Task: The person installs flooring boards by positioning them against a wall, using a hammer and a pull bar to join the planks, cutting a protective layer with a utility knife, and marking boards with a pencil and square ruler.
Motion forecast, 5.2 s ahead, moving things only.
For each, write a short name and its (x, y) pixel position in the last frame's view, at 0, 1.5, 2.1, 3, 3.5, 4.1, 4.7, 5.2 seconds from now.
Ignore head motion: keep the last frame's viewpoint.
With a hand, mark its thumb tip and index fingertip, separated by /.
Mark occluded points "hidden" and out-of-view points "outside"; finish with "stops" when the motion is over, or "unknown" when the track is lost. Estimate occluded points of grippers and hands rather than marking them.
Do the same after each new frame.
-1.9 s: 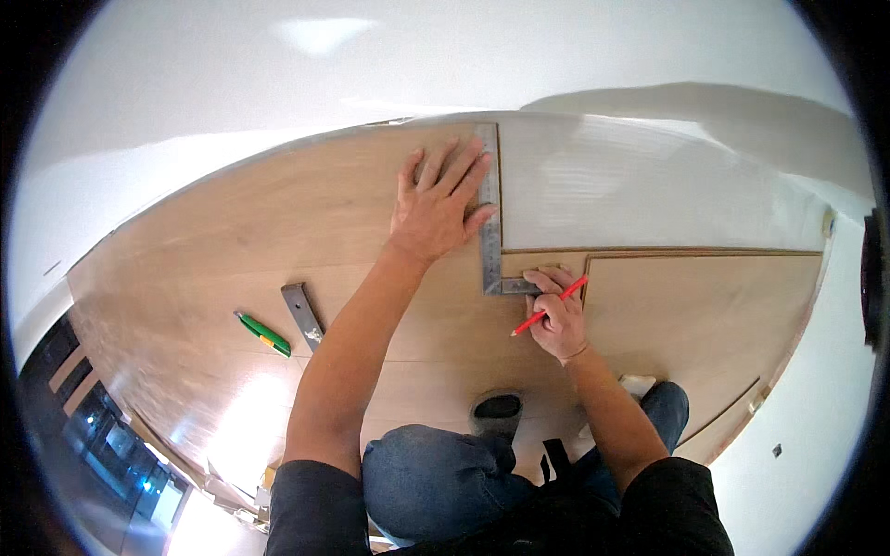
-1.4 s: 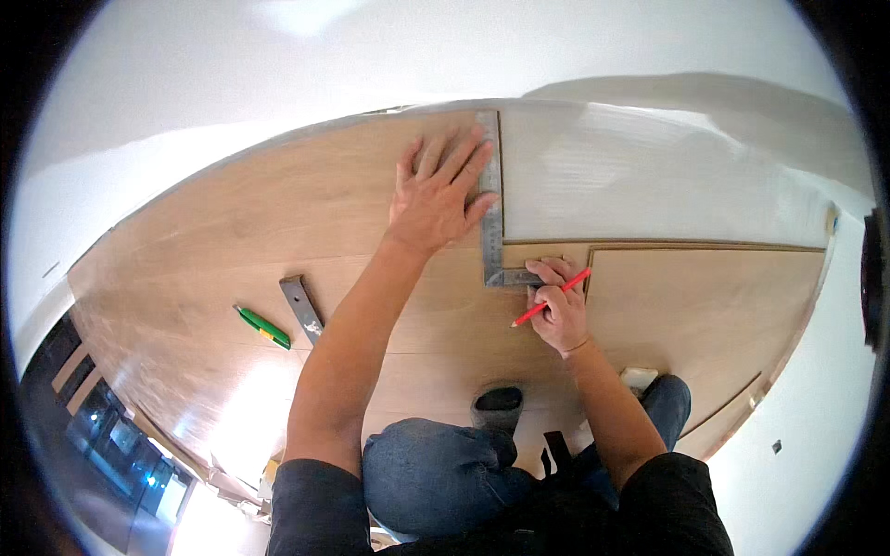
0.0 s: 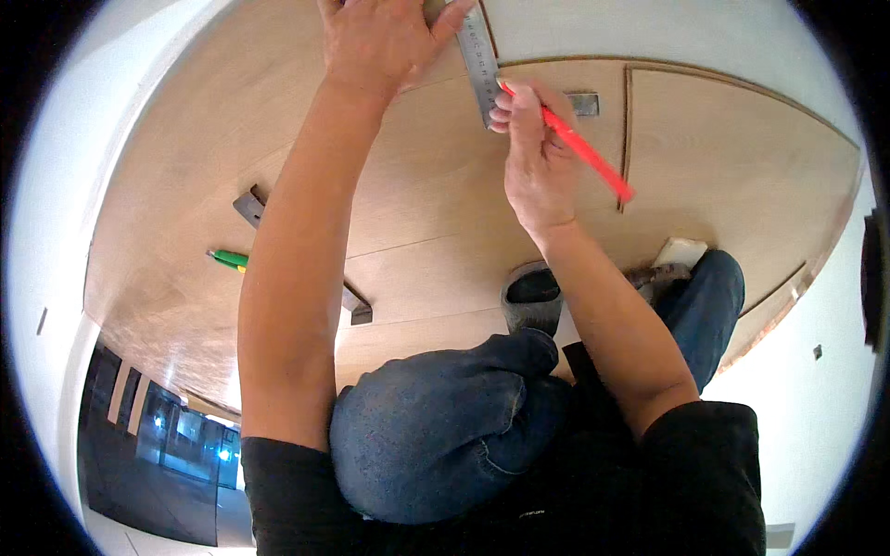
metal square ruler: (478, 58) (473, 57) (475, 56) (472, 80) (617, 211) (613, 182) (617, 175) (616, 174)
red pencil: (567, 139) (544, 142) (542, 143) (480, 197) (611, 281) (611, 241) stops
left hand: (459, 8)/outside (456, 11)/outside (456, 11)/outside (469, 32)/outside (604, 194)/(608, 142) (611, 164)/(611, 106) (617, 171)/(621, 118) (616, 172)/(620, 119)
right hand: (515, 97)/(511, 87) (493, 95)/(510, 95) (492, 97)/(506, 96) (489, 173)/(520, 133) (602, 265)/(629, 249) (597, 231)/(624, 205) stops

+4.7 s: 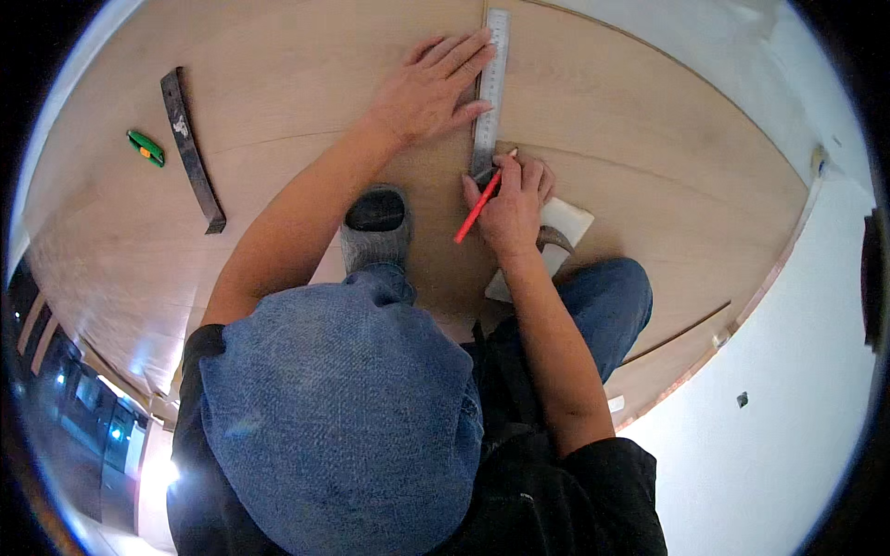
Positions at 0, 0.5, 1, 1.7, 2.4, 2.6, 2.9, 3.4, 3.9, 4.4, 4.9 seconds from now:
red pencil: (483, 199) (481, 199) (479, 197) (481, 196) (485, 197) (522, 199) (574, 33) (565, 20) (567, 25) (564, 23) (673, 135)
right hand: (469, 183)/(499, 158) (470, 182)/(500, 159) (467, 182)/(495, 156) (465, 180)/(496, 155) (469, 179)/(500, 152) (499, 169)/(512, 144) (532, 26)/(534, 28) (523, 14)/(524, 11) (525, 18)/(523, 15) (522, 17)/(519, 15) (662, 106)/(667, 95)

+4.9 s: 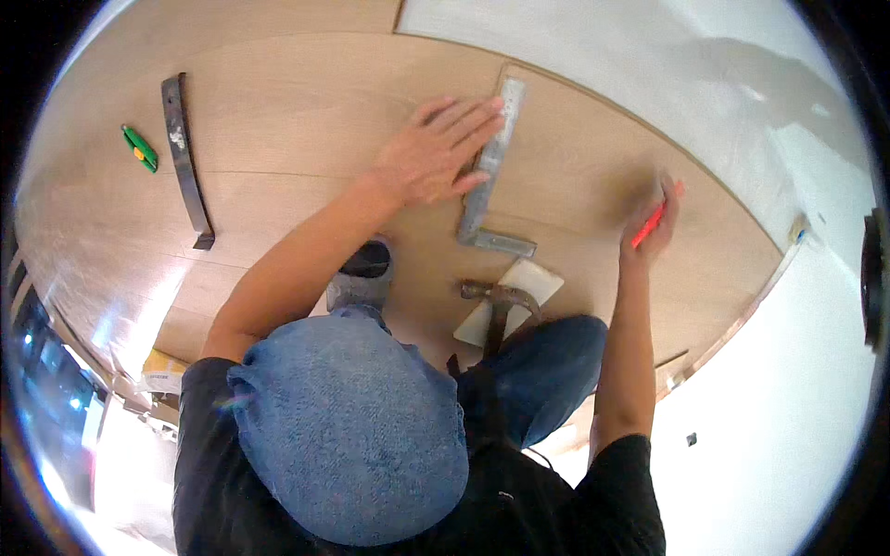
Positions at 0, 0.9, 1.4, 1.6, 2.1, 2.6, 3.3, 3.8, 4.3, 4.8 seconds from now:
metal square ruler: (485, 174) (409, 124) (350, 105) (300, 88) hidden hidden (741, 354) (752, 282) (776, 234) (776, 223)
red pencil: (654, 218) (596, 194) (521, 284) (516, 274) (678, 275) (733, 357) (718, 388) (738, 330) (762, 276) (758, 257)
loose wooden flooring board: (667, 202) (637, 164) (753, 237) stops
left hand: (484, 174)/(500, 121) (415, 128)/(425, 79) (363, 114)/(338, 77) (311, 99)/(306, 79) unknown
right hand: (650, 190)/(657, 178) (574, 178)/(610, 167) (487, 287)/(545, 276) (492, 286)/(537, 256) (662, 283)/(687, 267) (735, 359)/(741, 346) (727, 373)/(725, 368) (745, 316)/(741, 310) (770, 264)/(765, 258) (766, 247)/(761, 245)

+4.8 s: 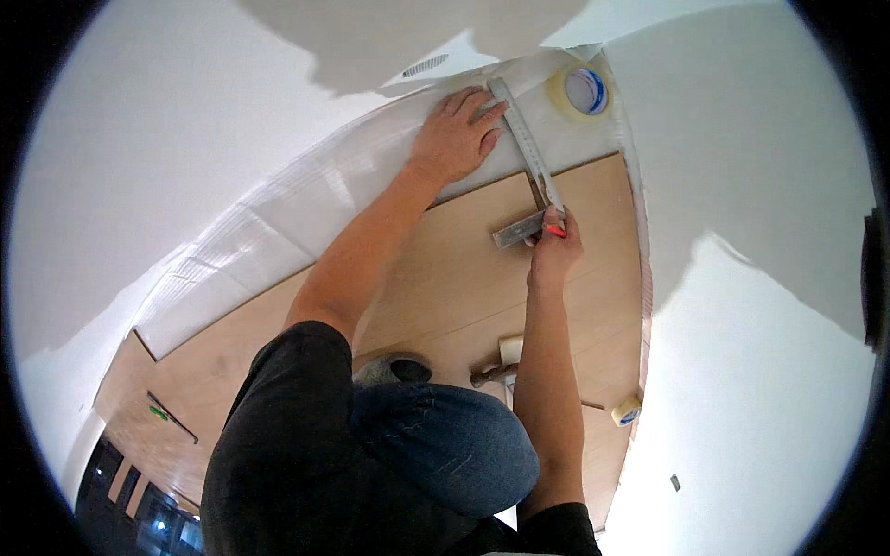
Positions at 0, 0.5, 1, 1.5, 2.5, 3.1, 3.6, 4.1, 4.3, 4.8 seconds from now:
red pencil: (558, 232) (562, 227) (563, 223) (561, 223) (563, 212) (558, 216) (564, 222) (567, 220) stops
right hand: (552, 208)/(560, 203) (546, 207)/(560, 204) (540, 203)/(554, 214) (544, 206)/(552, 214) (543, 198)/(553, 204) (537, 197)/(546, 205) (543, 205)/(551, 208) (544, 202)/(554, 212) stops

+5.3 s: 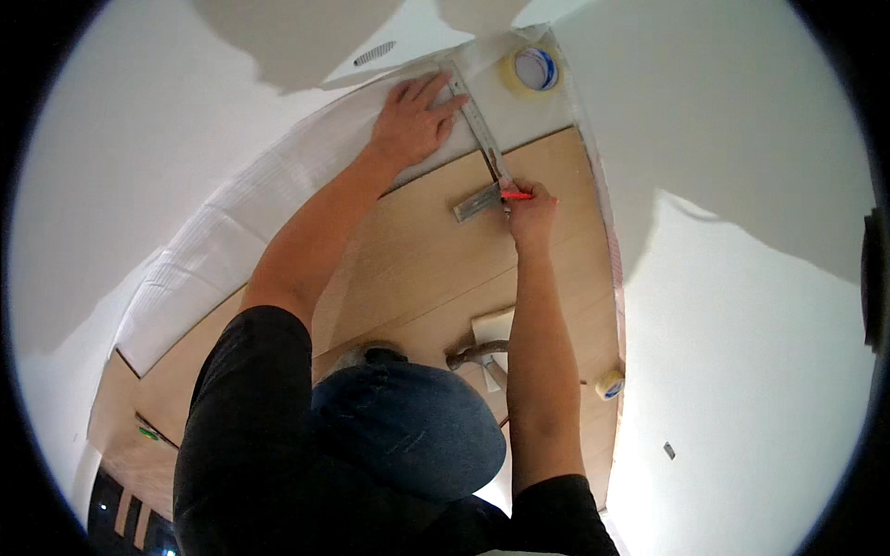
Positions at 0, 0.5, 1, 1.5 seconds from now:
metal square ruler: (483, 135) (484, 137) (487, 145) (515, 173)
red pencil: (526, 196) (525, 196) (524, 198) (532, 250)
right hand: (502, 181)/(517, 185) (502, 183)/(515, 189) (499, 183)/(513, 190) (520, 227)/(526, 217)

